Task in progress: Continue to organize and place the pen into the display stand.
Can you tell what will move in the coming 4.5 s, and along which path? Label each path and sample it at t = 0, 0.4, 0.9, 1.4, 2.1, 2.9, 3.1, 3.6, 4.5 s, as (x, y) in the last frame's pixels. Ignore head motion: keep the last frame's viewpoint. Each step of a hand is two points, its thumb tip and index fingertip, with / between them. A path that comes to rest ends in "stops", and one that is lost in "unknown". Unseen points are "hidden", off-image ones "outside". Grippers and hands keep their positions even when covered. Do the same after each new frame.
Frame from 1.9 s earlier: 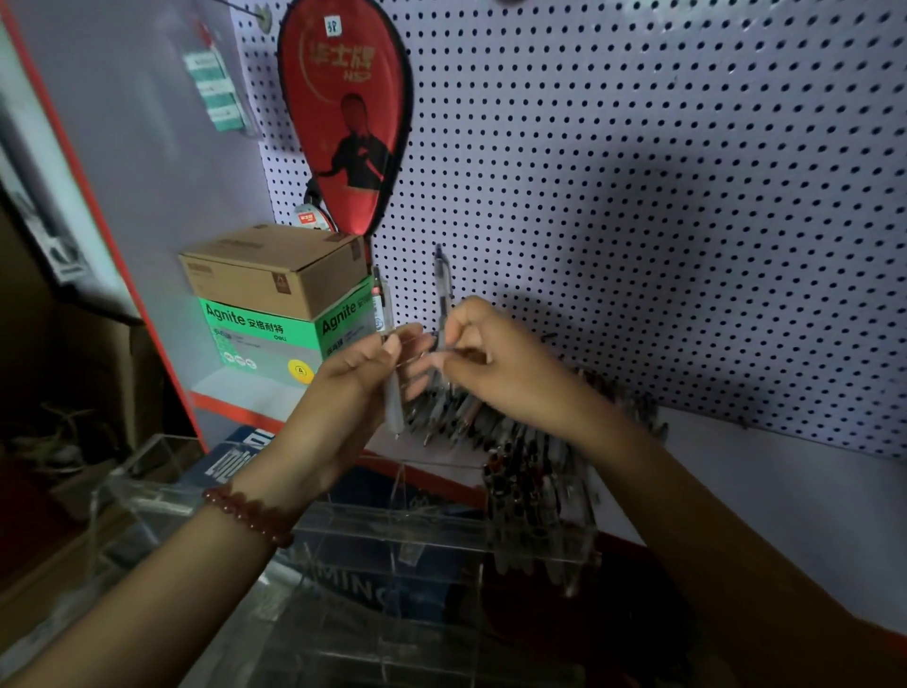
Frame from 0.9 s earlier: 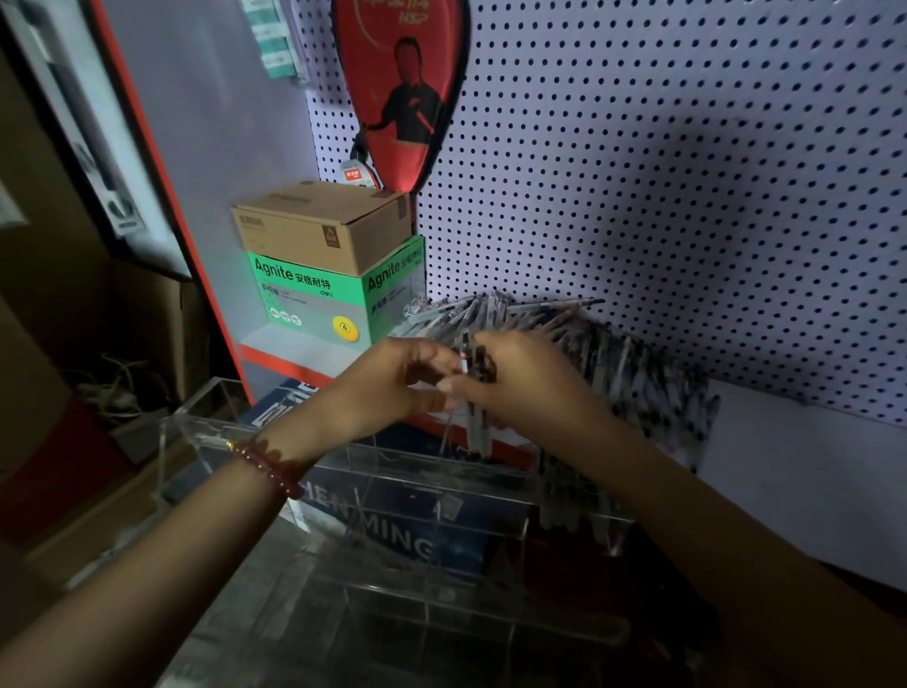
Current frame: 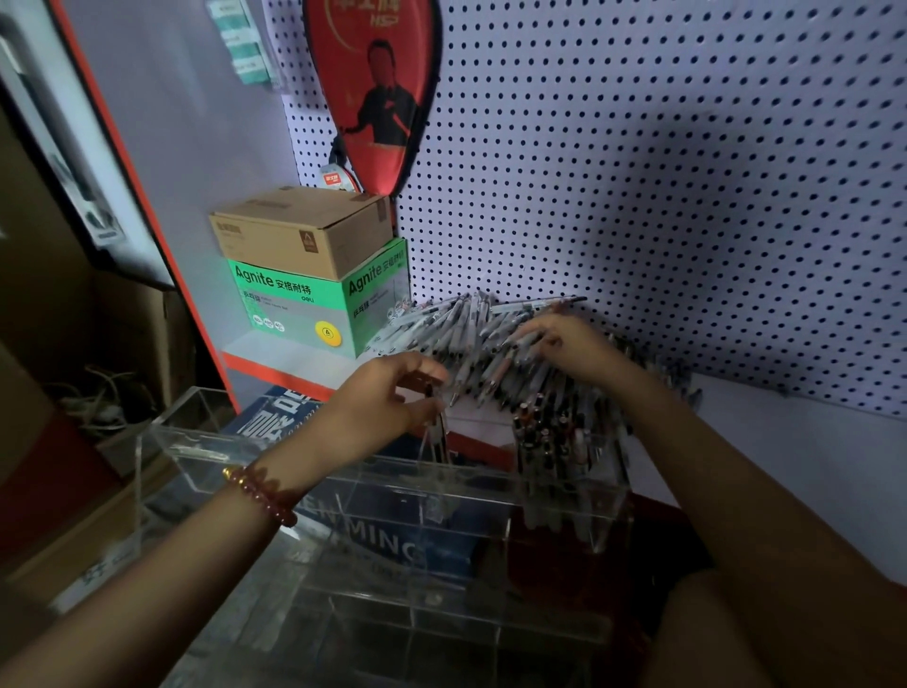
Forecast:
clear pen with black tip: hidden (526, 345) (434, 283) (355, 304) (390, 332) (414, 334) (424, 337) (445, 402) (454, 448)
pen with red-orange cap: hidden hidden hidden hidden (453, 253) (429, 334) (430, 337) (456, 406) (445, 456)
left hand: (445, 403)/(452, 378) (436, 369)/(448, 355) (421, 299)/(434, 265) (373, 297)/(397, 282) (393, 304)/(429, 301) (439, 349)/(427, 328) (444, 356)/(404, 340) (437, 401)/(444, 362) (456, 437)/(466, 404)
right hand: (541, 341)/(517, 339) (520, 358)/(521, 360) (446, 308)/(448, 308) (513, 287)/(495, 282) (449, 253)/(431, 237) (418, 284)/(414, 325) (418, 296)/(400, 310) (424, 382)/(449, 388) (545, 340)/(525, 341)

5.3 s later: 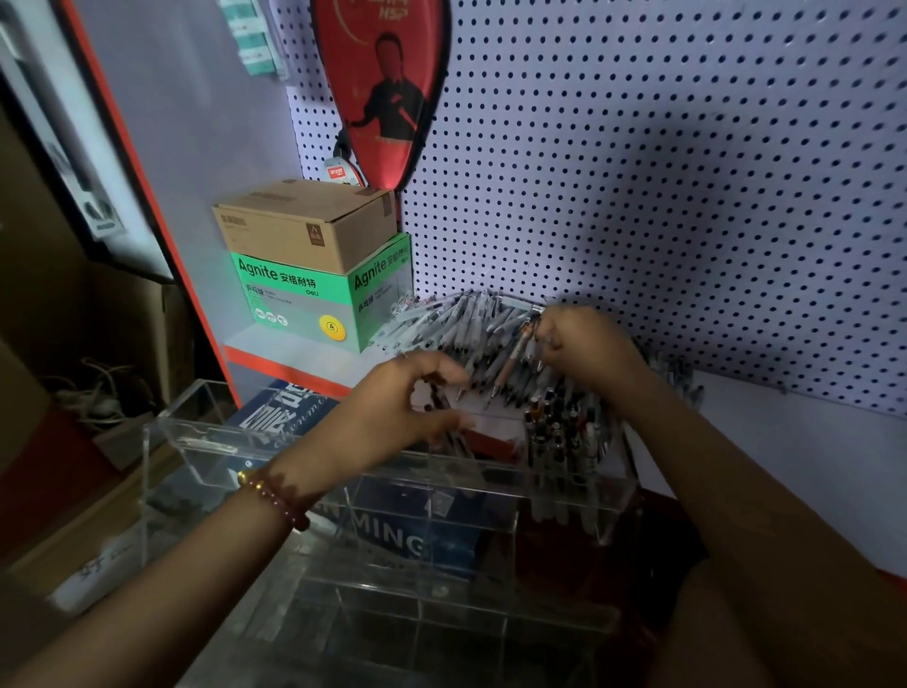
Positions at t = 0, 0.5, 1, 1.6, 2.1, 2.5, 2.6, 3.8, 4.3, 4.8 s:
frosted white pen: (539, 332) (485, 271) (412, 303) (428, 328) (413, 292) (474, 337) (476, 343) (466, 453) hidden hidden
frosted pen with black clicker: hidden hidden hidden (551, 291) (425, 285) (493, 322) (499, 329) (477, 460) hidden hidden
slim clear pen: hidden hidden hidden hidden hidden hidden hidden (536, 306) (553, 311) (553, 311)
left hand: (471, 419)/(470, 380) (425, 308)/(452, 313) (413, 280)/(436, 286) (434, 303)/(460, 314) (428, 284)/(462, 291) (484, 356)/(502, 343) (489, 361)/(505, 344) (463, 395)/(476, 375) (471, 354)/(485, 351) (494, 355)/(510, 356)
right hand: (549, 342)/(542, 341) (506, 284)/(514, 293) (522, 329)/(517, 328) (549, 295)/(562, 305) (443, 336)/(468, 337) (453, 277)/(452, 275) (458, 268)/(466, 310) (570, 321)/(564, 325) (557, 368)/(525, 354) (542, 371)/(517, 367)

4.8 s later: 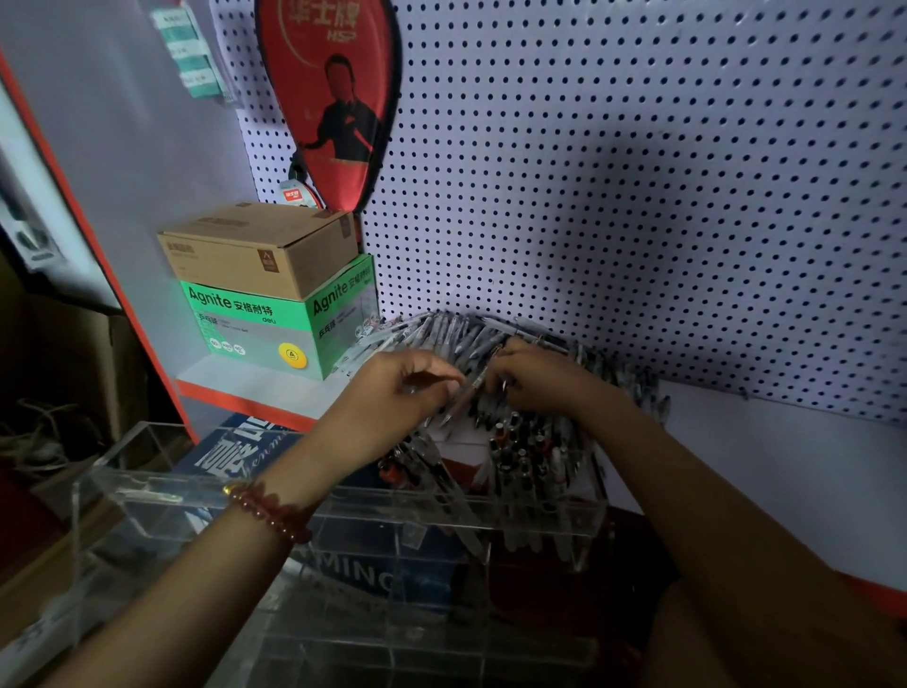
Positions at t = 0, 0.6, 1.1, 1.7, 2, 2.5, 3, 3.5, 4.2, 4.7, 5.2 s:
blue patterned pen: hidden (516, 324) (387, 309) (382, 338) (385, 343) (402, 338) (447, 336) (431, 436) (427, 469) (422, 474) hidden
orange patterned pen: (471, 393) (471, 393) (471, 393) (472, 404) (482, 368) (412, 325) (424, 336) (418, 441) (445, 472) (424, 483) (426, 478)
left hand: (455, 382)/(471, 382) (442, 372)/(458, 374) (389, 296)/(394, 292) (393, 327)/(396, 319) (389, 330)/(408, 316) (431, 350)/(423, 316) (433, 389)/(414, 350) (418, 468)/(424, 432) (428, 467)/(423, 419) (433, 464)/(421, 423) (444, 452)/(435, 428)
right hand: (510, 391)/(484, 388) (527, 297)/(519, 308) (430, 317)/(429, 317) (494, 376)/(478, 373) (507, 333)/(501, 336) (435, 320)/(433, 284) (418, 281)/(427, 319) (383, 431)/(426, 421) (407, 448)/(439, 453) (411, 433)/(435, 450) (520, 330)/(514, 351)

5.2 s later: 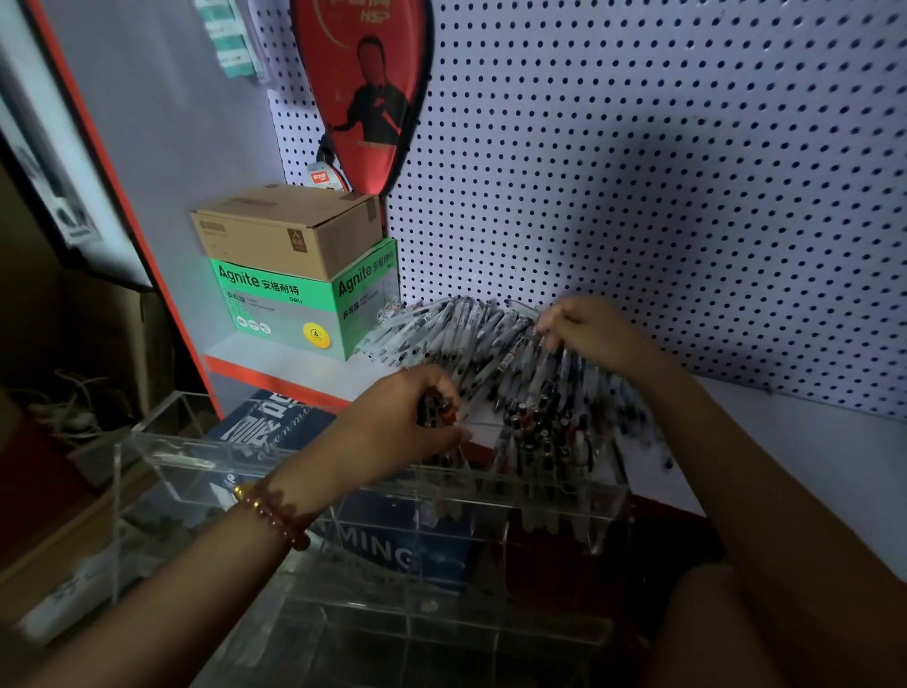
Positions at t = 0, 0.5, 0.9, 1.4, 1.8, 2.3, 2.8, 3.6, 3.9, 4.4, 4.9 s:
white-grip pen with red label: hidden (537, 383) (461, 319) (418, 336) (411, 342) (435, 340) (406, 320) (505, 329) (497, 366) (458, 407) hidden
gray-grip pen with dark clicker: hidden hidden hidden hidden (499, 369) (451, 273) (422, 310) (532, 319) (510, 356) (470, 407) hidden
left hand: (467, 430)/(459, 407) (469, 366)/(465, 367) (438, 297)/(450, 280) (422, 313)/(429, 298) (418, 316)/(423, 301) (410, 282)/(439, 291) (418, 300)/(416, 297) (480, 422)/(479, 371) (465, 414)/(456, 406) (459, 430)/(466, 359) (500, 464)/(499, 411)
right hand: (544, 316)/(537, 337) (544, 372)/(526, 373) (458, 337)/(465, 323) (510, 383)/(481, 363) (503, 356)/(498, 357) (474, 284)/(442, 264) (457, 294)/(444, 287) (526, 235)/(551, 293) (483, 290)/(516, 335) (452, 332)/(450, 393) (472, 407)/(512, 415)

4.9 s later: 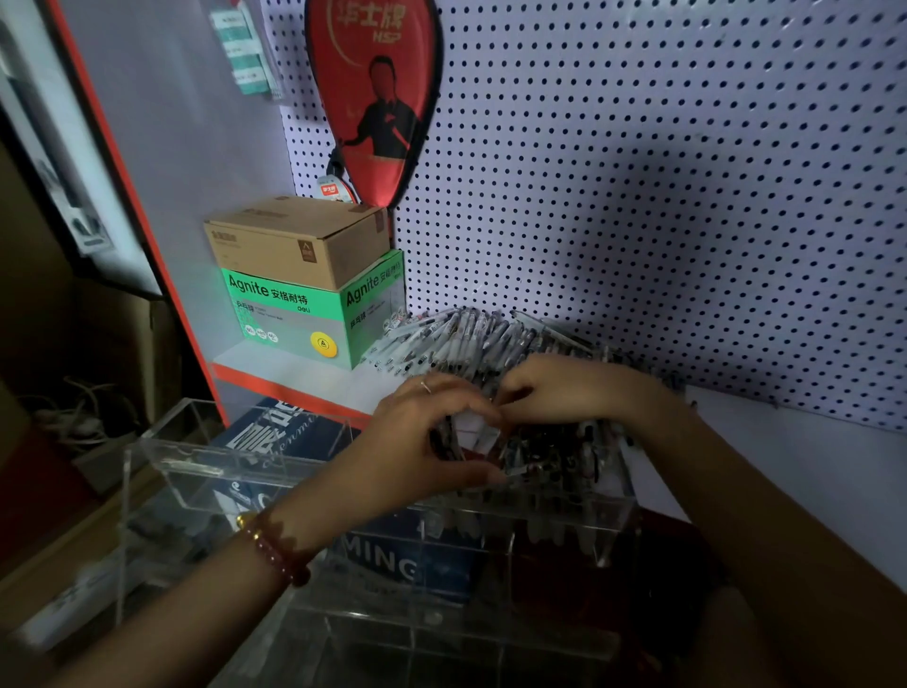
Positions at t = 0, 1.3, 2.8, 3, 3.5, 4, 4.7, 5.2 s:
clear pen with gray grip: hidden hidden hidden hidden (554, 377) (545, 311) (476, 321) (470, 313)
left hand: (507, 473)/(506, 421) (474, 451)/(467, 388) (485, 431)/(487, 386) (493, 412)/(484, 391) (470, 363)/(477, 359) (469, 332)/(487, 334) (477, 337)/(466, 340) (465, 328)/(495, 315)
right hand: (479, 416)/(518, 425) (451, 406)/(465, 430) (552, 372)/(558, 373) (555, 369)/(557, 376) (564, 366)/(559, 375) (549, 280)/(543, 298) (556, 404)/(538, 396) (555, 304)/(559, 320)

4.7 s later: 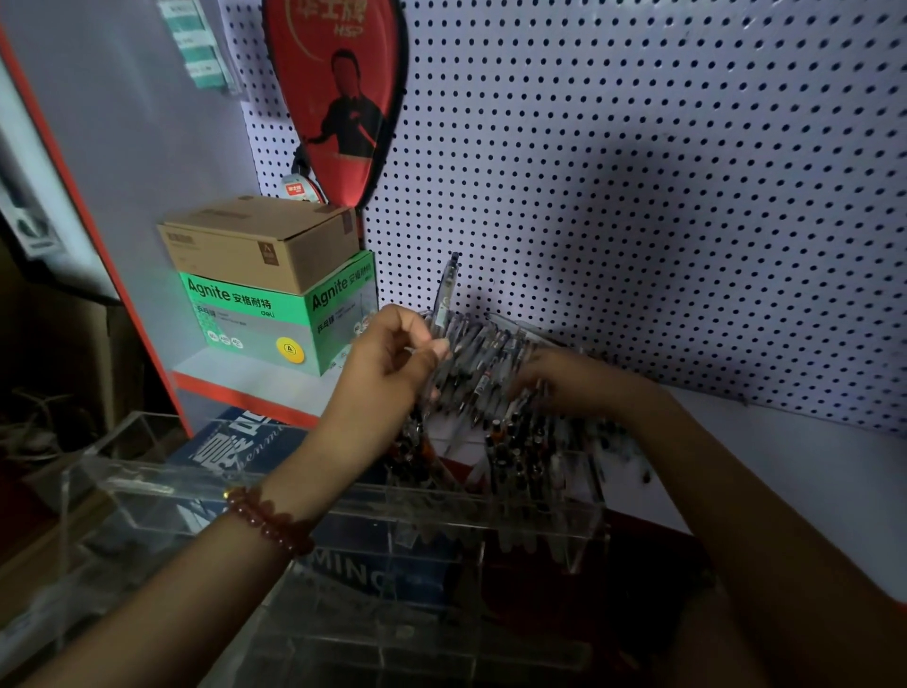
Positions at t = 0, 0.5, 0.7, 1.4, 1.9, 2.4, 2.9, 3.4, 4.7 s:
clear pen with gray grip: (438, 326) (431, 318) (424, 292) (453, 310) (461, 364) (439, 430) (424, 448) (430, 449) hidden
white-grip pen with dark top: hidden (500, 341) (485, 306) (456, 352) (472, 394) (453, 439) (442, 454) (446, 455) hidden
left hand: (440, 343)/(427, 347) (426, 333)/(456, 320) (427, 341)/(452, 301) (445, 350)/(451, 343) (426, 426)/(429, 394) (428, 471)/(437, 424) (422, 476)/(431, 441) (451, 490)/(436, 415) (434, 376)/(439, 390)
right hand: (527, 408)/(509, 400) (522, 306)/(527, 323) (507, 253)/(507, 281) (461, 269)/(436, 294) (442, 330)/(480, 359) (428, 442)/(446, 435) (434, 432)/(464, 445) (449, 459)/(424, 432) (506, 375)/(488, 373)

